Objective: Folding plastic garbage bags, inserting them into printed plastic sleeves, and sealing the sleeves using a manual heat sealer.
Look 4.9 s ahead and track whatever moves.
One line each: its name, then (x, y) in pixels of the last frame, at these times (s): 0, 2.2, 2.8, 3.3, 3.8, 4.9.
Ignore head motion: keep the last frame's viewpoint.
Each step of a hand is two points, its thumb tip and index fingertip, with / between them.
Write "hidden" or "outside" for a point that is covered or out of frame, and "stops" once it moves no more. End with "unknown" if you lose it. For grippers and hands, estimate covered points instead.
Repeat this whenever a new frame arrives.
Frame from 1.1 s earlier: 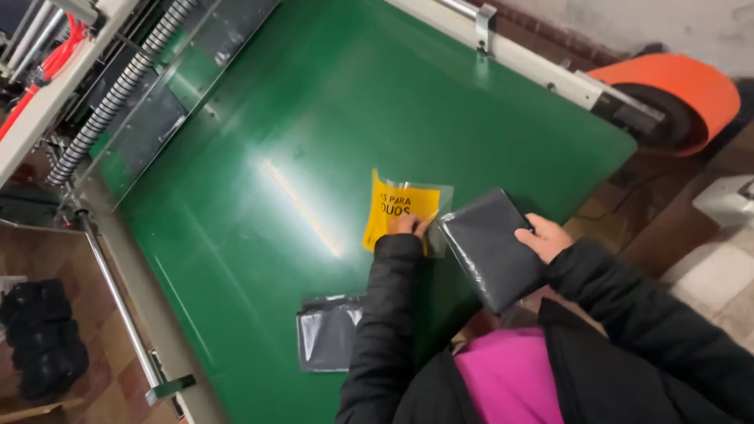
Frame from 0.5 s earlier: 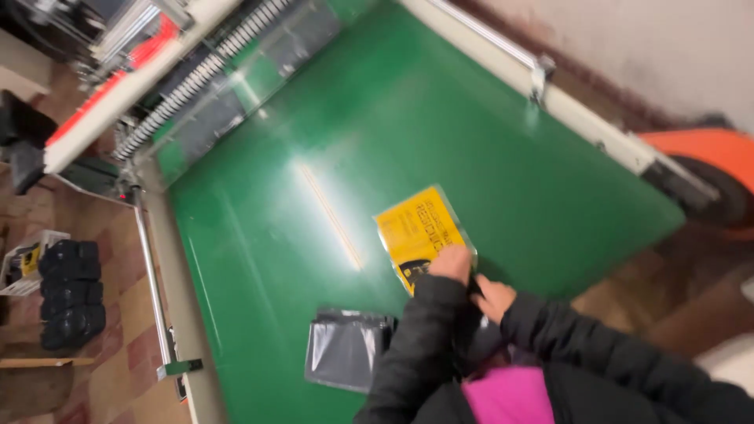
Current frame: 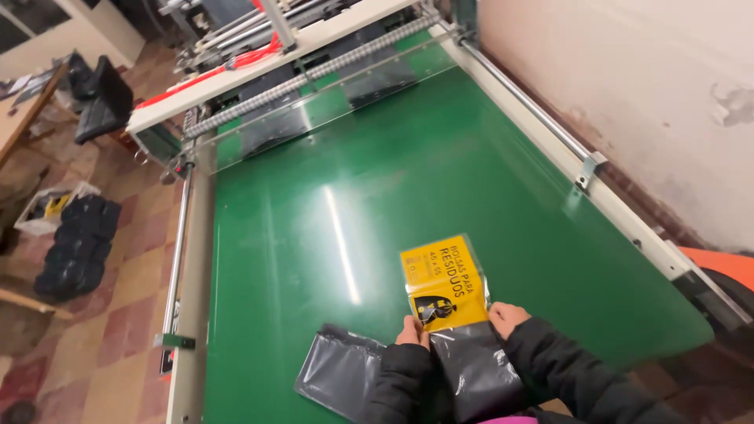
folded black garbage bags: (342, 371) (396, 412) (416, 394) (395, 420) outside hidden
yellow printed plastic sleeve: (444, 284) (490, 355) stops
yellow printed plastic sleeve: hidden outside (320, 351) (334, 338) (348, 342) (467, 301)
left hand: (426, 330)/(417, 324) outside (370, 368)/(365, 367) (371, 366)/(369, 364) (347, 398)/(336, 397) (469, 331)/(461, 326)
right hand: (488, 310)/(492, 316) (423, 389)/(428, 368) (447, 386)/(446, 367) (402, 392)/(404, 363) (405, 351)/(409, 353) (538, 311)/(545, 309)

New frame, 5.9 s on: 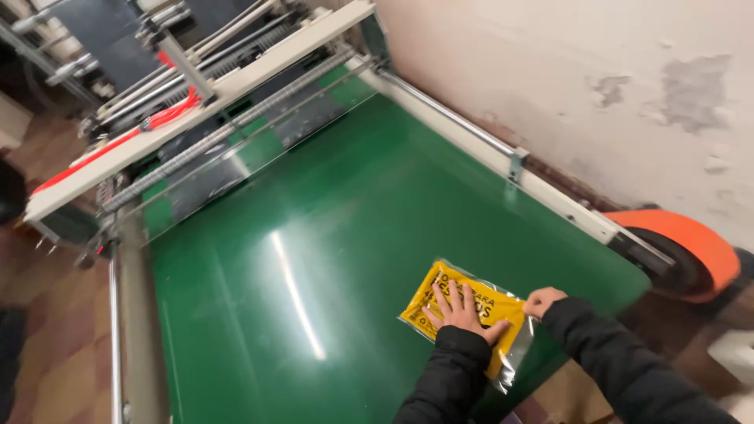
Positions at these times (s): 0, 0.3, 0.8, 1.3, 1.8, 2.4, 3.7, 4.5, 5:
yellow printed plastic sleeve: (477, 320) (479, 327) outside outside outside outside outside outside outside
yellow printed plastic sleeve: (464, 316) (469, 319) outside outside outside outside outside outside outside
left hand: (508, 328)/(463, 285) (492, 334)/(464, 288) outside outside outside outside/(722, 420) outside outside outside
right hand: (522, 308)/(527, 308) (510, 310)/(515, 311) outside outside outside outside outside outside outside

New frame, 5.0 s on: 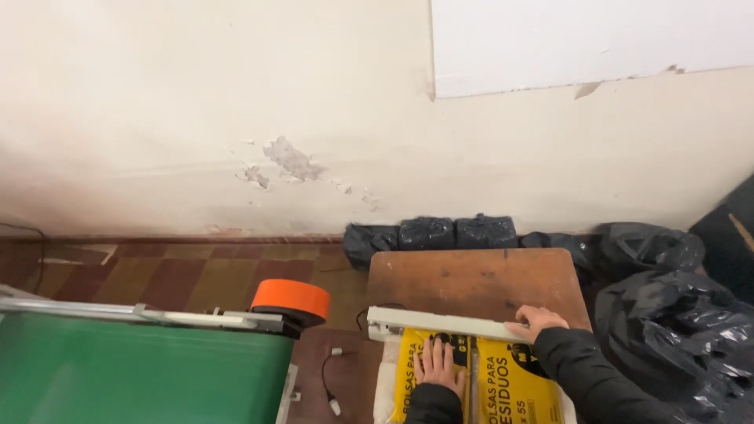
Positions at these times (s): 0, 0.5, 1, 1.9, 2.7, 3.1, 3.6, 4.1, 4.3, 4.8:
yellow printed plastic sleeve: (515, 384) (515, 384) (515, 384) (515, 384) (515, 384) (515, 384) (515, 384) (535, 379) (530, 374) outside
yellow printed plastic sleeve: (431, 375) (431, 375) (431, 375) (431, 375) (431, 375) (431, 375) (441, 376) (462, 378) (458, 387) outside
white heat sealer lever arm: (459, 324) (458, 322) (460, 322) (458, 321) (458, 323) (459, 320) (468, 319) (493, 307) stops
left hand: (464, 371)/(447, 341) (467, 373)/(446, 340) (473, 376)/(446, 339) (473, 377)/(446, 339) (470, 377)/(443, 340) (471, 375)/(442, 338) (454, 371)/(406, 345) (452, 378)/(425, 374) (449, 387)/(432, 380) outside
right hand: (508, 325)/(520, 318) (510, 327)/(519, 317) (510, 326)/(519, 314) (510, 326)/(520, 316) (510, 326)/(520, 317) (510, 322)/(521, 315) (522, 329)/(526, 319) (543, 369)/(571, 350) (535, 370)/(547, 354) (473, 423)/(471, 406)

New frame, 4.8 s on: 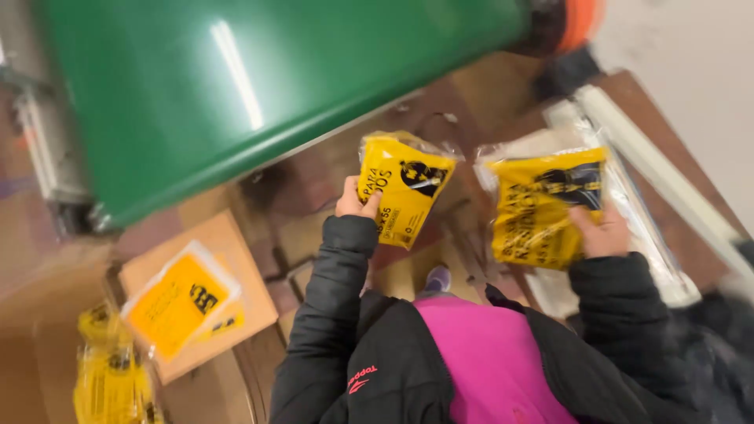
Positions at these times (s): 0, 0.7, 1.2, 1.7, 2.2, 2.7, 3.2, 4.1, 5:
yellow printed plastic sleeve: (545, 206) (238, 307) outside hidden hidden hidden hidden hidden hidden
yellow printed plastic sleeve: (403, 188) (211, 337) outside hidden hidden hidden hidden hidden hidden
stack of black garbage bags: hidden hidden hidden outside (39, 53) (91, 69) (137, 130) (145, 121) (179, 160)
left hand: (376, 192)/(364, 182) (216, 356)/(192, 361) outside (143, 233)/(125, 220) (133, 150)/(122, 133) (159, 161)/(151, 155) (173, 232)/(171, 221) (128, 170)/(124, 166) (135, 180)/(140, 178)
right hand: (577, 210)/(583, 203) (260, 288)/(249, 284) (311, 248)/(310, 247) (294, 218)/(292, 218) (239, 137)/(241, 134) (216, 102)/(235, 119) (295, 172)/(315, 176) (181, 48)/(178, 10) (249, 157)/(233, 152)

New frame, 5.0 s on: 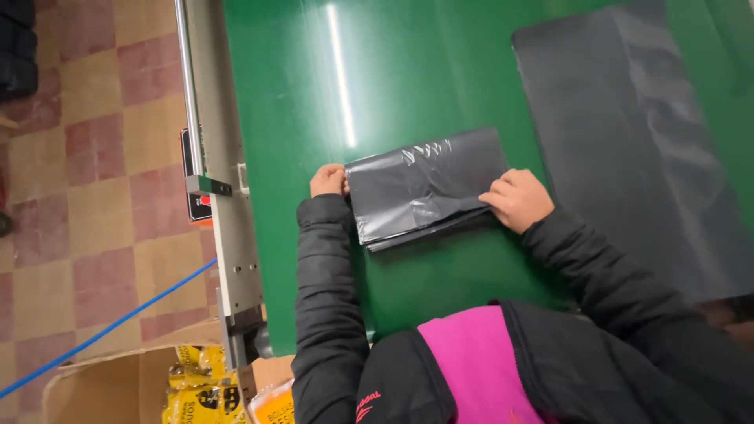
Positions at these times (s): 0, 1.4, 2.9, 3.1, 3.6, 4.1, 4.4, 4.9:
stack of black garbage bags: (630, 147) (630, 147) (516, 134) (520, 128) (563, 158) (604, 164) (635, 183) (658, 187)
left hand: (344, 169)/(347, 167) (388, 199)/(380, 199) (469, 161)/(458, 158) (466, 159)/(456, 158) (456, 160)/(452, 159) (520, 244)/(518, 221) (573, 215)/(565, 214) (596, 152)/(572, 129)
right hand: (492, 204)/(481, 195) (467, 221)/(457, 214) (542, 87)/(584, 58) (541, 82)/(566, 70) (643, 171)/(627, 160) (596, 230)/(590, 197) (571, 252)/(562, 232) (672, 209)/(689, 194)

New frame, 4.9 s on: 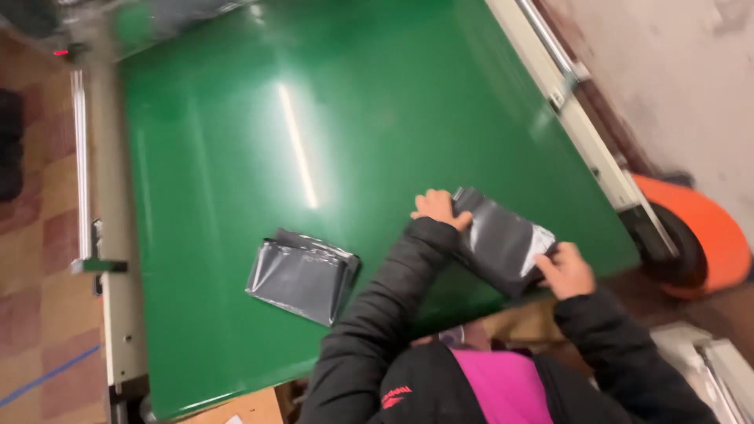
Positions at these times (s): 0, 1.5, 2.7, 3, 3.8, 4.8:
stack of black garbage bags: (303, 277) (303, 277) (303, 277) (303, 277) (303, 277) (327, 336)
stack of black garbage bags: (501, 243) (481, 220) (463, 234) (449, 252) hidden hidden
yellow printed plastic sleeve: hidden hidden (419, 170) (415, 178) (451, 257) (496, 275)
left hand: (469, 215)/(448, 199) (238, 361)/(238, 355) (454, 200)/(451, 200) (465, 216)/(457, 209) (421, 304)/(412, 311) (297, 322)/(281, 317)
right hand: (537, 253)/(547, 238) (493, 218)/(493, 205) (472, 246)/(480, 224) (452, 247)/(452, 222) (494, 291)/(495, 296) (351, 284)/(356, 257)

